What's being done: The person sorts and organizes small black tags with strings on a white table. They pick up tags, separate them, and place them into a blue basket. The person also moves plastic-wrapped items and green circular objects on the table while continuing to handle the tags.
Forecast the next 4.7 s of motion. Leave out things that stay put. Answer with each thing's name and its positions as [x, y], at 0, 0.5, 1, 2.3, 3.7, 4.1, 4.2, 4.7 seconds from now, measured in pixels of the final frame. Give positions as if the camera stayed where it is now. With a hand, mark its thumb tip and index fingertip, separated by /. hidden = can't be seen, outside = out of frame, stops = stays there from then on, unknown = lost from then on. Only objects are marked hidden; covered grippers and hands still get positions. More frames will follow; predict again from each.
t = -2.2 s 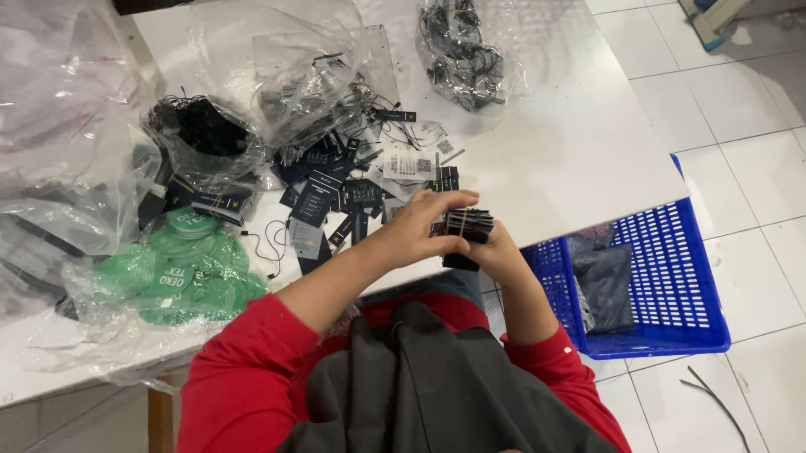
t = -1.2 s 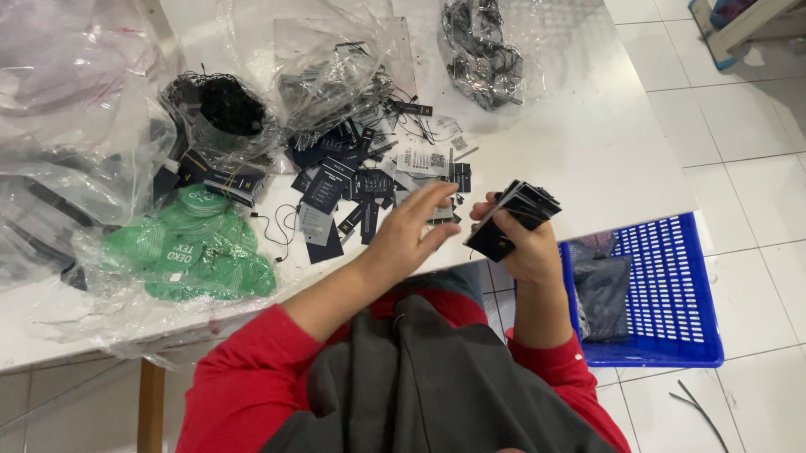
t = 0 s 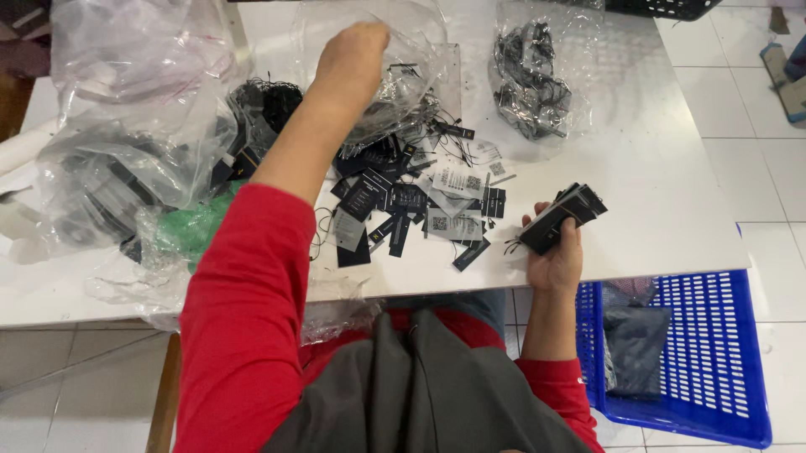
stack of black tags: [560, 218] [556, 215] [600, 213] [568, 225] hidden hidden hidden hidden
clear plastic bag of black tags: [384, 82] [404, 123] [396, 124] [389, 126] [372, 110] [534, 152] [610, 165] [713, 171]
left hand: [377, 55]/[379, 54] [399, 115]/[391, 106] [399, 218]/[404, 214] [378, 98]/[379, 88] [348, 49]/[351, 50] [482, 40]/[507, 16] [462, 69]/[480, 43] [304, 159]/[316, 144]
right hand: [568, 220]/[559, 202] [564, 217]/[558, 202] [602, 225]/[599, 203] [569, 236]/[571, 216] [455, 109]/[465, 61] [713, 15]/[729, 20] [745, 46]/[763, 44] [717, 161]/[747, 134]

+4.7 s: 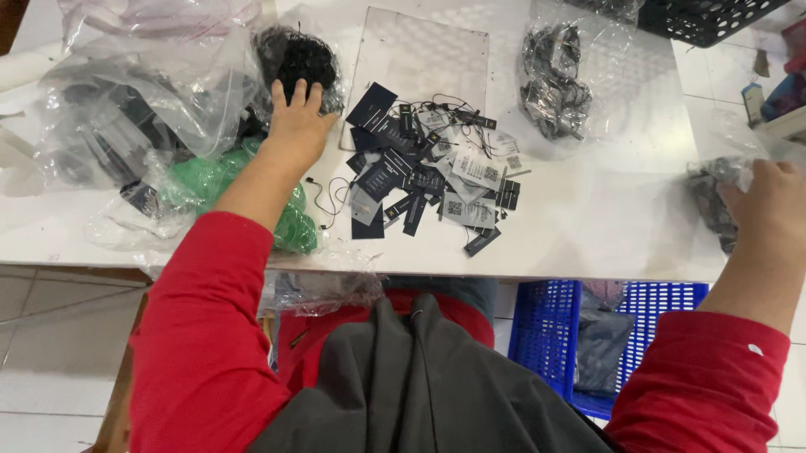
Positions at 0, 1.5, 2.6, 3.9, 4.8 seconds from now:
clear plastic bag of black tags: [724, 195] [673, 164] stops
left hand: [320, 130]/[333, 116] [619, 290]/[654, 270] [602, 302]/[617, 301] [553, 329]/[585, 316] [269, 100]/[268, 70]
right hand: [727, 187]/[760, 164] [606, 283]/[609, 283] [643, 272]/[632, 273] [634, 220]/[643, 212] [523, 162]/[530, 157]

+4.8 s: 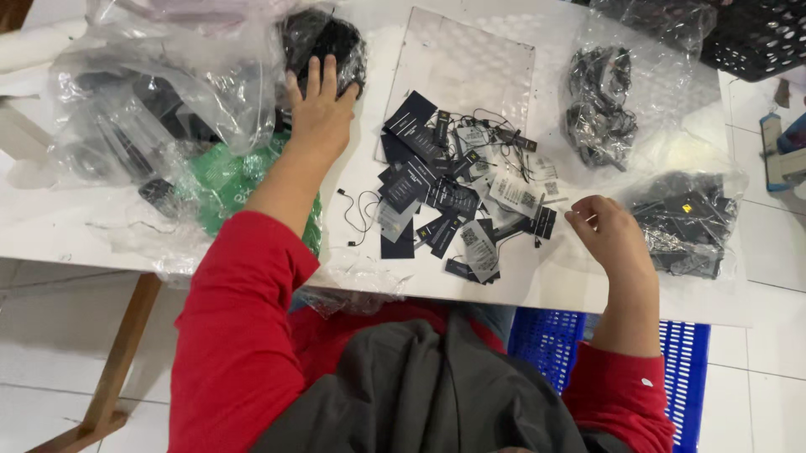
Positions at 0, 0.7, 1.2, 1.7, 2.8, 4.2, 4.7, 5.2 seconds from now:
bag of green round tags: [239, 182] [316, 166] [266, 179] hidden [173, 110] stops
black gold-logo tag with string: hidden hidden [346, 211] [346, 211] [369, 221] [388, 219] [479, 145] [505, 130]
left hand: [351, 115]/[355, 88] [294, 192]/[300, 163] [201, 104]/[200, 82] unknown
right hand: [570, 214]/[578, 209] [587, 240]/[594, 231] [572, 239]/[578, 233] [555, 250]/[559, 238] [421, 203]/[418, 191] [394, 229]/[389, 193] [482, 135]/[479, 125] [514, 123]/[508, 118]

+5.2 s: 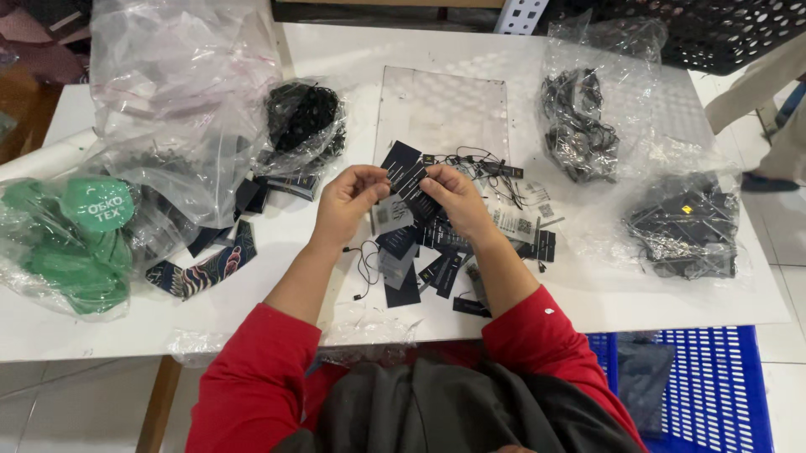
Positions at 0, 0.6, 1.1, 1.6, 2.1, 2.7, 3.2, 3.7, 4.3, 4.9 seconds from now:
black gold-logo tag with string: [417, 190] [426, 215] [421, 220] [426, 217] [469, 196] [519, 255] [564, 315] [580, 300] stops
left hand: [383, 189]/[384, 175] [421, 151]/[419, 133] [451, 149]/[451, 130] [432, 145]/[425, 122] [449, 213]/[458, 198] [490, 280]/[503, 253] [499, 289]/[507, 254] [393, 222]/[394, 208] [397, 244]/[394, 220] [399, 246]/[407, 200]
right hand: [424, 182]/[418, 178] [430, 200]/[414, 176] [443, 212]/[421, 172] [442, 197]/[436, 190] [508, 156]/[498, 156] [637, 248]/[603, 240] [662, 302]/[639, 293] [635, 330]/[659, 301] [485, 258]/[486, 237] [427, 233]/[428, 211]

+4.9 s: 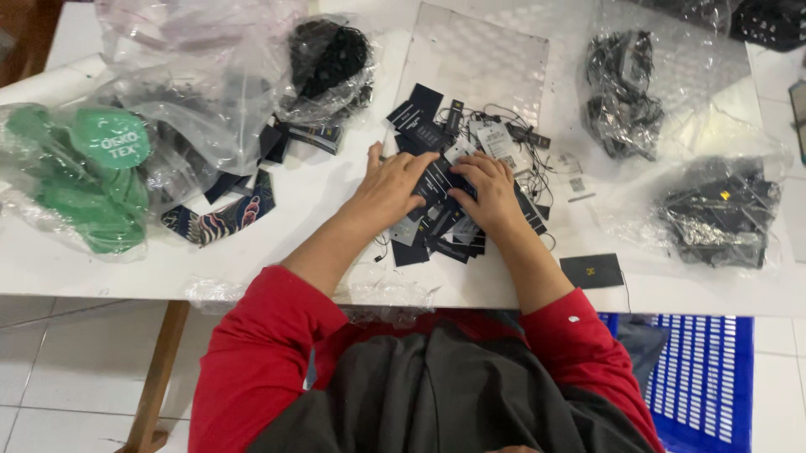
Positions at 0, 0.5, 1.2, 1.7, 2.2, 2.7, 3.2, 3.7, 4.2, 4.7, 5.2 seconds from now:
black gold-logo tag: [435, 180] [442, 181] [472, 193] [461, 178] [555, 147] [540, 159] [579, 166] [589, 169] [586, 167] [567, 166] [533, 164]
translucent white QR code label: [499, 143] [499, 143] [499, 143] [499, 143] [499, 143] [499, 143] [499, 143] [457, 142] hidden hidden hidden
left hand: [422, 204]/[435, 155] [435, 205]/[439, 155] [459, 220]/[479, 195] [455, 212]/[467, 177] [424, 210]/[421, 196] [427, 158]/[432, 130] [416, 121]/[417, 104] [470, 204]/[472, 176] [504, 120]/[507, 122] [477, 167]/[477, 168] [472, 153]/[469, 150]
right hand: [452, 193]/[455, 170] [456, 192]/[459, 161] [495, 163]/[477, 164] [487, 178]/[479, 165] [580, 150]/[580, 146] [567, 147]/[574, 132] [606, 159]/[621, 142] [618, 161]/[634, 148] [614, 159]/[629, 145] [586, 153]/[600, 136] [536, 155]/[544, 135]

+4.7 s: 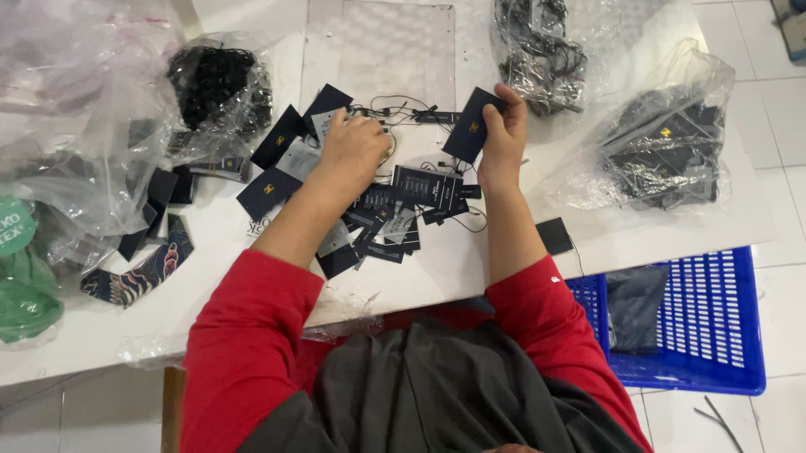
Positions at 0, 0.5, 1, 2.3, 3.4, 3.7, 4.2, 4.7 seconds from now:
black gold-logo tag: [474, 125] [435, 133] [431, 132] [469, 135] [414, 185] [424, 177] [374, 190] [411, 169]
translucent white QR code label: hidden hidden hidden hidden [309, 151] [313, 152] [320, 153] [364, 111]
left hand: [383, 150]/[383, 151] [365, 138]/[362, 136] [343, 148]/[347, 140] [395, 103]/[401, 103] [401, 114]/[403, 103] [296, 113]/[295, 102] [288, 136]/[288, 129] [313, 144]/[312, 130]
right hand: [487, 107]/[496, 87] [436, 122]/[437, 100] [438, 117]/[439, 95] [492, 97]/[478, 94] [399, 167]/[392, 144] [404, 145]/[400, 145] [351, 178]/[349, 151] [394, 119]/[382, 124]

